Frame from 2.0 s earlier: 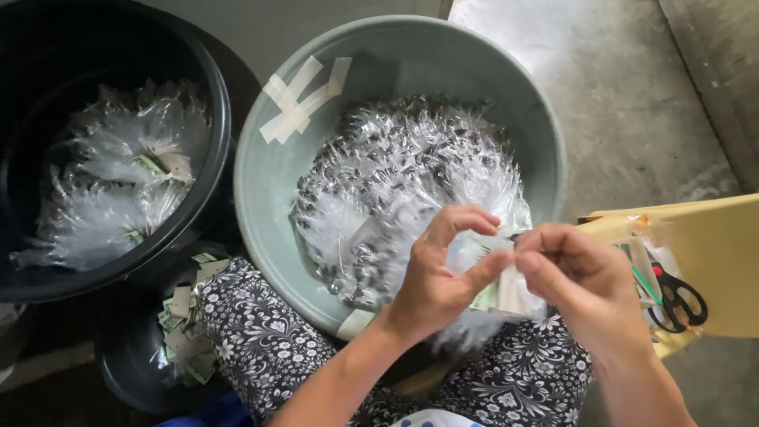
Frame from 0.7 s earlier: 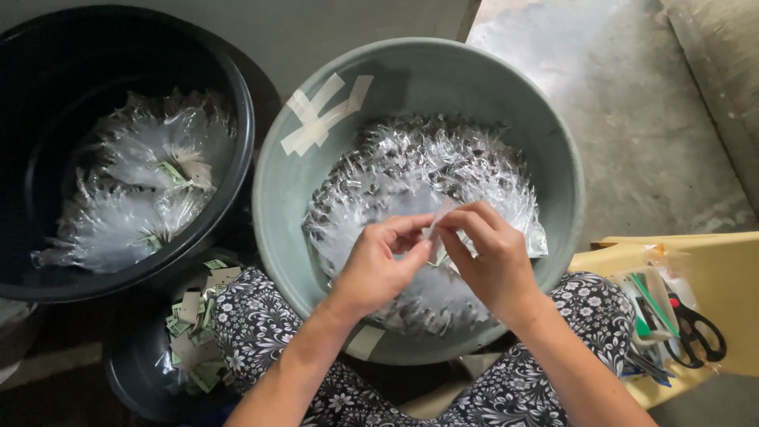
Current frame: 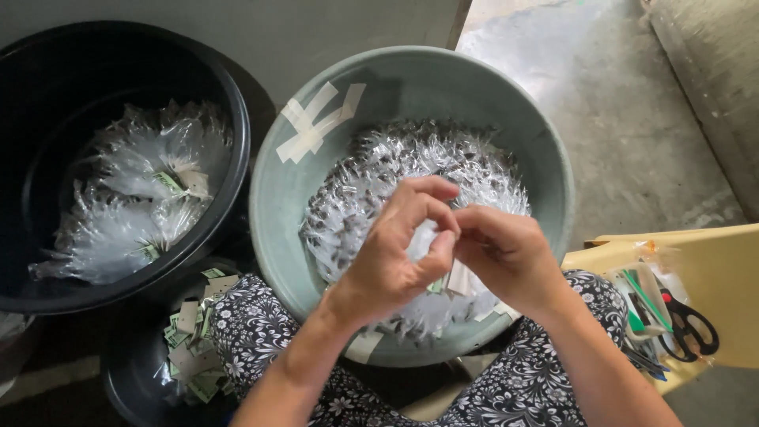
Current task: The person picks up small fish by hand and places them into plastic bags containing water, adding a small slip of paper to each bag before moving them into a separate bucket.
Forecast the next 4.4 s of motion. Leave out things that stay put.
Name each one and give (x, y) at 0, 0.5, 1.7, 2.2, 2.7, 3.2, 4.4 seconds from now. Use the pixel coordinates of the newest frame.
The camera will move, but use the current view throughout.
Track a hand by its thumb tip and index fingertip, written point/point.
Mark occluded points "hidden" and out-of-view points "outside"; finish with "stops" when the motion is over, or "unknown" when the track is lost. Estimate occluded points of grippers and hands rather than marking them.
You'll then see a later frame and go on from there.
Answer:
bundle of clear packets with green labels: (439, 291) (437, 284) (423, 278) (424, 302) (421, 287) (418, 266) (407, 292)
left hand: (453, 238)/(456, 234) (435, 279)/(432, 218) (420, 253)/(428, 257) (437, 252)/(444, 254) (422, 242)/(427, 238) (418, 255)/(426, 239) (415, 258)/(404, 236)
right hand: (448, 239)/(437, 231) (438, 234)/(437, 237) (464, 243)/(457, 244) (440, 250)/(435, 255) (440, 232)/(436, 232) (450, 215)/(466, 211) (419, 256)/(397, 266)

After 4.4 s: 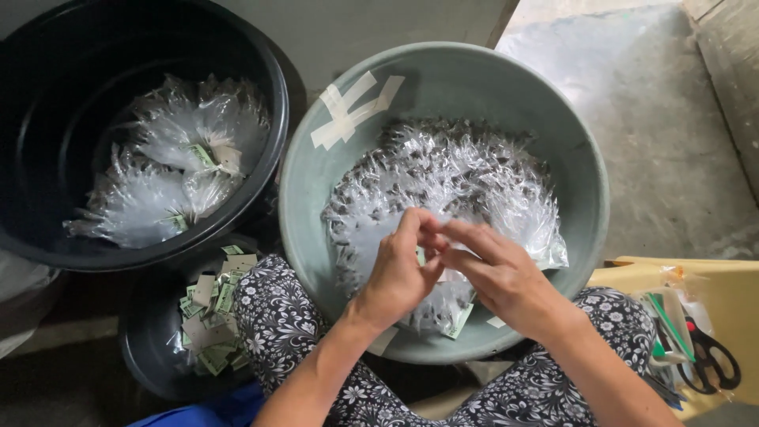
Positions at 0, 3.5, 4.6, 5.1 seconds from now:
bundle of clear packets with green labels: (436, 291) (101, 154) stops
thin clear plastic tie strip: hidden (199, 275) (544, 334) (535, 336)
left hand: (451, 257)/(443, 234) (207, 276)/(207, 278) (442, 320)/(443, 337) (498, 340)/(511, 355)
right hand: (460, 256)/(436, 264) (444, 285)/(437, 274) (659, 319)/(657, 328) (628, 342)/(631, 309)

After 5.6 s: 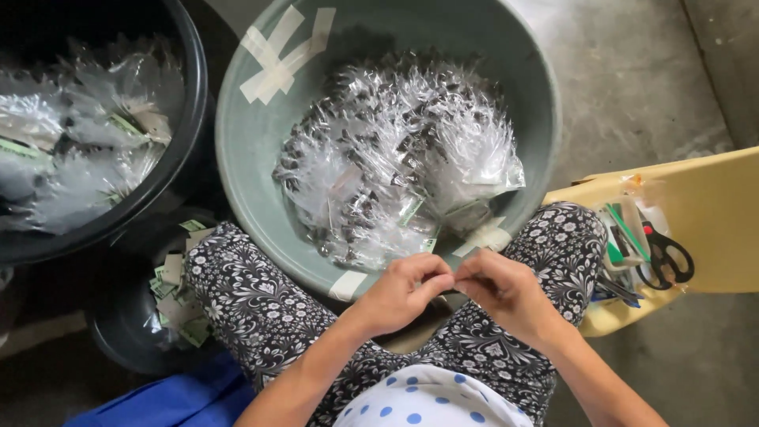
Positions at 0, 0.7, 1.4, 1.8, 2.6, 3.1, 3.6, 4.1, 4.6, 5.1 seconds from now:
bundle of clear packets with green labels: hidden hidden hidden hidden (451, 259) (455, 244) (425, 246) (419, 238) (435, 238) (438, 234)
thin clear plastic tie strip: (454, 282) (497, 248) hidden hidden hidden hidden hidden hidden hidden hidden
left hand: (453, 278)/(451, 284) (397, 254)/(395, 253) (404, 230)/(416, 216) (415, 248)/(420, 243) (461, 216)/(467, 214) (426, 224)/(420, 211) (412, 224)/(416, 207) (411, 224)/(415, 223) (433, 208)/(438, 204) (357, 248)/(361, 243)
right hand: (460, 282)/(457, 277) (491, 253)/(490, 252) (418, 230)/(416, 232) (420, 238)/(424, 242) (473, 220)/(470, 208) (499, 207)/(494, 206) (432, 227)/(424, 222) (423, 223)/(412, 220) (444, 206)/(445, 206) (496, 191)/(496, 186)

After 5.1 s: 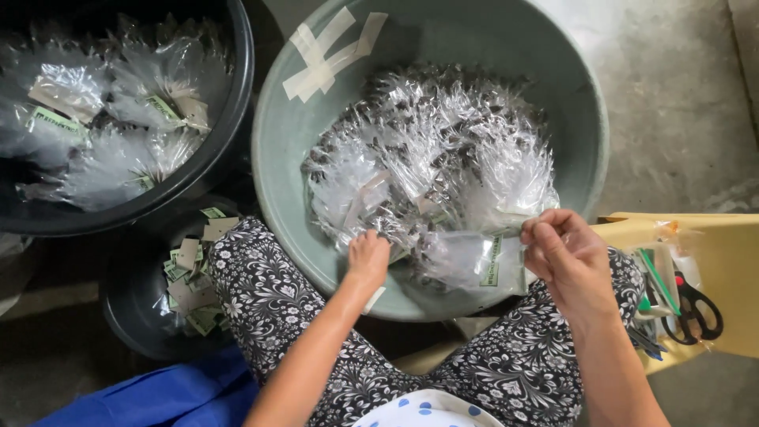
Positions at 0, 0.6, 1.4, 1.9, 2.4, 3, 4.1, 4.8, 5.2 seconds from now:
bundle of clear packets with green labels: (472, 261) (431, 266) (457, 269) (436, 252) (420, 257) (423, 258) (428, 259) (426, 251) (440, 266)
left hand: (376, 257)/(381, 252) (429, 244)/(437, 226) (456, 236)/(463, 235) (359, 224)/(354, 216) (381, 216)/(385, 207) (415, 240)/(423, 238) (432, 254)/(440, 251) (434, 264)/(427, 271) (377, 173)/(374, 164)
right hand: (540, 227)/(540, 221) (447, 245)/(438, 242) (463, 233)/(463, 233) (498, 226)/(496, 224) (425, 240)/(419, 238) (423, 233)/(414, 227) (435, 248)/(436, 240) (444, 274)/(442, 266) (478, 289)/(476, 282)

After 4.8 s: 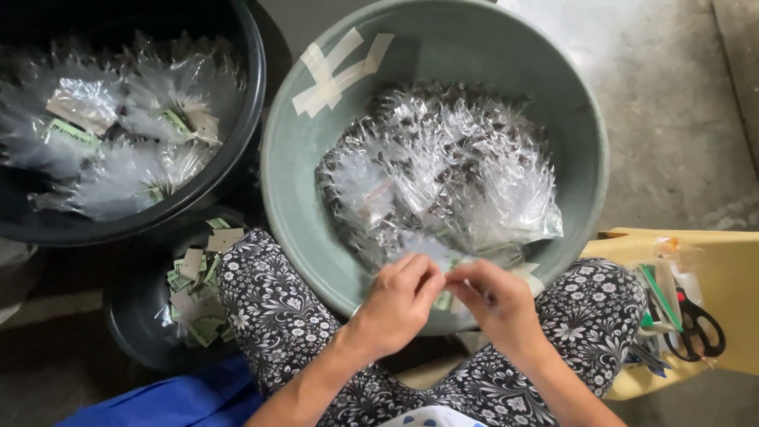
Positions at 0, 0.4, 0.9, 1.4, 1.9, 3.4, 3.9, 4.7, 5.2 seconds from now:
bundle of clear packets with green labels: (433, 267) (447, 281) (439, 266) (435, 268) (468, 291) (489, 256) (470, 272) (463, 292) (467, 295)
small clear packet with card label: hidden hidden hidden hidden hidden (407, 225) (470, 238) hidden hidden
left hand: (441, 280)/(434, 287) (382, 188)/(380, 180) (395, 224)/(394, 216) (432, 258)/(444, 249) (471, 278)/(471, 275) (407, 203)/(408, 194) (468, 244)/(479, 224) (445, 310)/(449, 318) (463, 232)/(478, 229)
right hand: (450, 290)/(449, 282) (484, 305)/(482, 298) (464, 270)/(464, 266) (452, 257)/(445, 259) (478, 291)/(472, 270) (580, 213)/(570, 208) (478, 241)/(476, 241) (473, 321)/(480, 311) (521, 305)/(518, 295)

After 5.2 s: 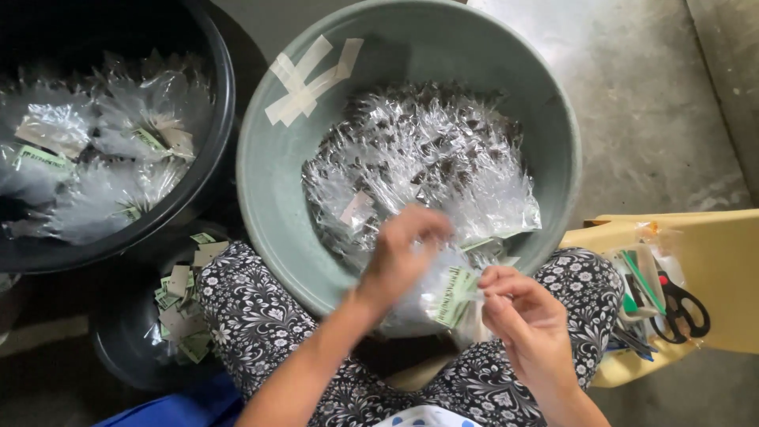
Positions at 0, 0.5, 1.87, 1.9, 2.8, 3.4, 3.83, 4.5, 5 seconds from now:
bundle of clear packets with green labels: (439, 297) (457, 277) (426, 272) (426, 271) (414, 264) (401, 258) (405, 256) (427, 267) (412, 256)
left hand: (434, 234)/(448, 230) (385, 206)/(386, 195) (467, 257)/(463, 246) (472, 258)/(467, 244) (338, 207)/(329, 195) (401, 248)/(408, 234) (410, 245)/(421, 244) (426, 265)/(417, 269) (416, 261)/(424, 254)
right hand: (492, 303)/(488, 294) (525, 263)/(522, 256) (473, 260)/(468, 253) (478, 259)/(473, 253) (455, 270)/(451, 263) (417, 240)/(411, 243) (418, 244)/(412, 239) (433, 267)/(430, 263) (433, 250)/(429, 239)

